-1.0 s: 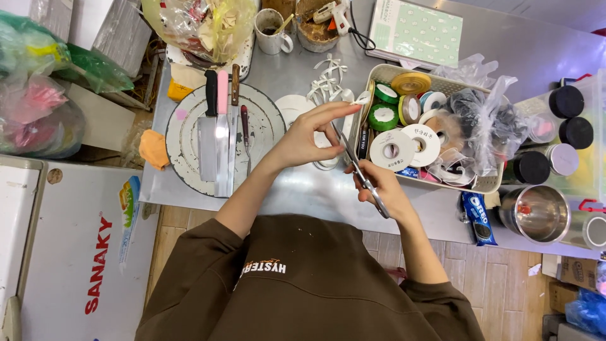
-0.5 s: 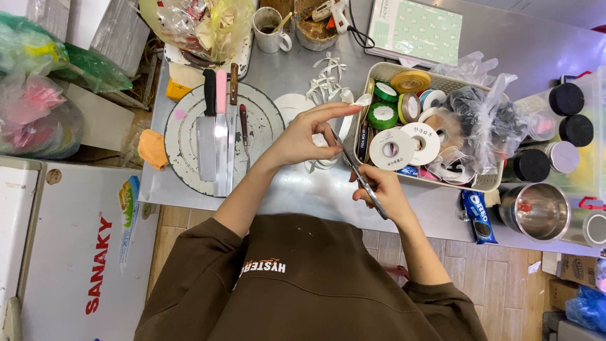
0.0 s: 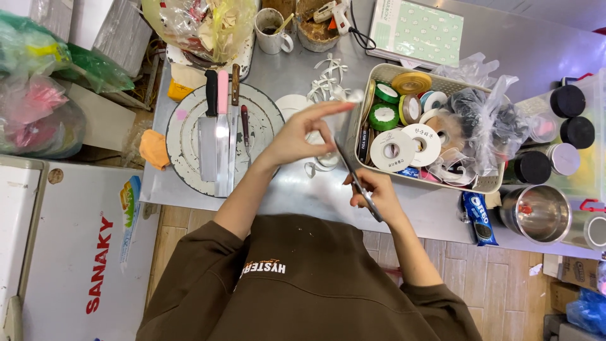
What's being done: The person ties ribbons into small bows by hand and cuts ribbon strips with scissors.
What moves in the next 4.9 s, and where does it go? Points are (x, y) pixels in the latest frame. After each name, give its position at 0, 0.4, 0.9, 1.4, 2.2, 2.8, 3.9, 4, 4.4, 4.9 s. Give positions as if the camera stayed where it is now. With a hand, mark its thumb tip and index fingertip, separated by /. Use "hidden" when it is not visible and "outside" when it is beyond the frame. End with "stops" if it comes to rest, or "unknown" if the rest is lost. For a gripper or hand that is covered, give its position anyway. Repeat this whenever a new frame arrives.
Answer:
metal scissors: (356, 181) (327, 198) (324, 193) stops
small white ribbon bow: (348, 101) (318, 98) (352, 131) (361, 137) (364, 131) (366, 129) (350, 120) (348, 120) (352, 115) (352, 125)
left hand: (332, 151)/(347, 106) (322, 121)/(320, 110) (343, 148)/(334, 128) (346, 138)/(356, 118) (353, 131)/(350, 108) (353, 135)/(346, 109) (344, 127)/(336, 103) (344, 127)/(336, 104) (342, 129)/(335, 109) (343, 138)/(337, 114)
right hand: (345, 202)/(348, 185) (337, 206)/(333, 192) (362, 149)/(362, 133) (375, 134)/(371, 124) (374, 132)/(384, 124) (373, 135)/(368, 122) (356, 126)/(358, 118) (354, 130)/(354, 120) (356, 125)/(361, 118) (359, 133)/(364, 127)

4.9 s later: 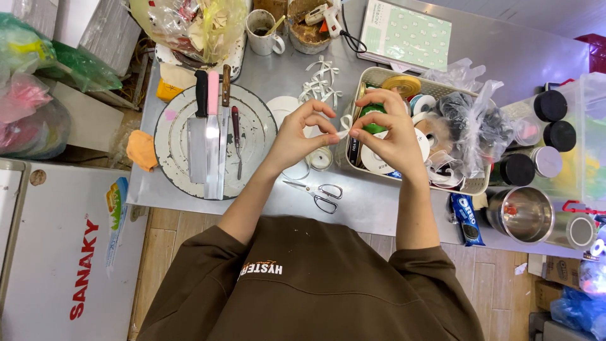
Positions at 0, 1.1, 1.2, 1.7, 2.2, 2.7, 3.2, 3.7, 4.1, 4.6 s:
small white ribbon bow: (346, 128) (341, 126) (342, 126) (348, 124) (342, 123) (339, 123) (341, 131) (338, 123) (318, 108) (321, 98)
left hand: (336, 140)/(331, 117) (335, 130)/(333, 133) (333, 131)/(334, 137) (336, 144)/(332, 126) (328, 143)/(319, 127) (329, 133)/(315, 119) (330, 139)/(321, 113) (316, 125)/(310, 105) (268, 133)/(266, 127) (271, 159)/(269, 153)
right hand: (352, 136)/(357, 130) (342, 133)/(349, 129) (346, 133)/(353, 128) (353, 129)/(359, 125) (363, 129)/(367, 106) (339, 137)/(340, 134) (346, 136)/(340, 126) (343, 129)/(338, 119) (322, 102)/(319, 105) (325, 83)/(333, 85)

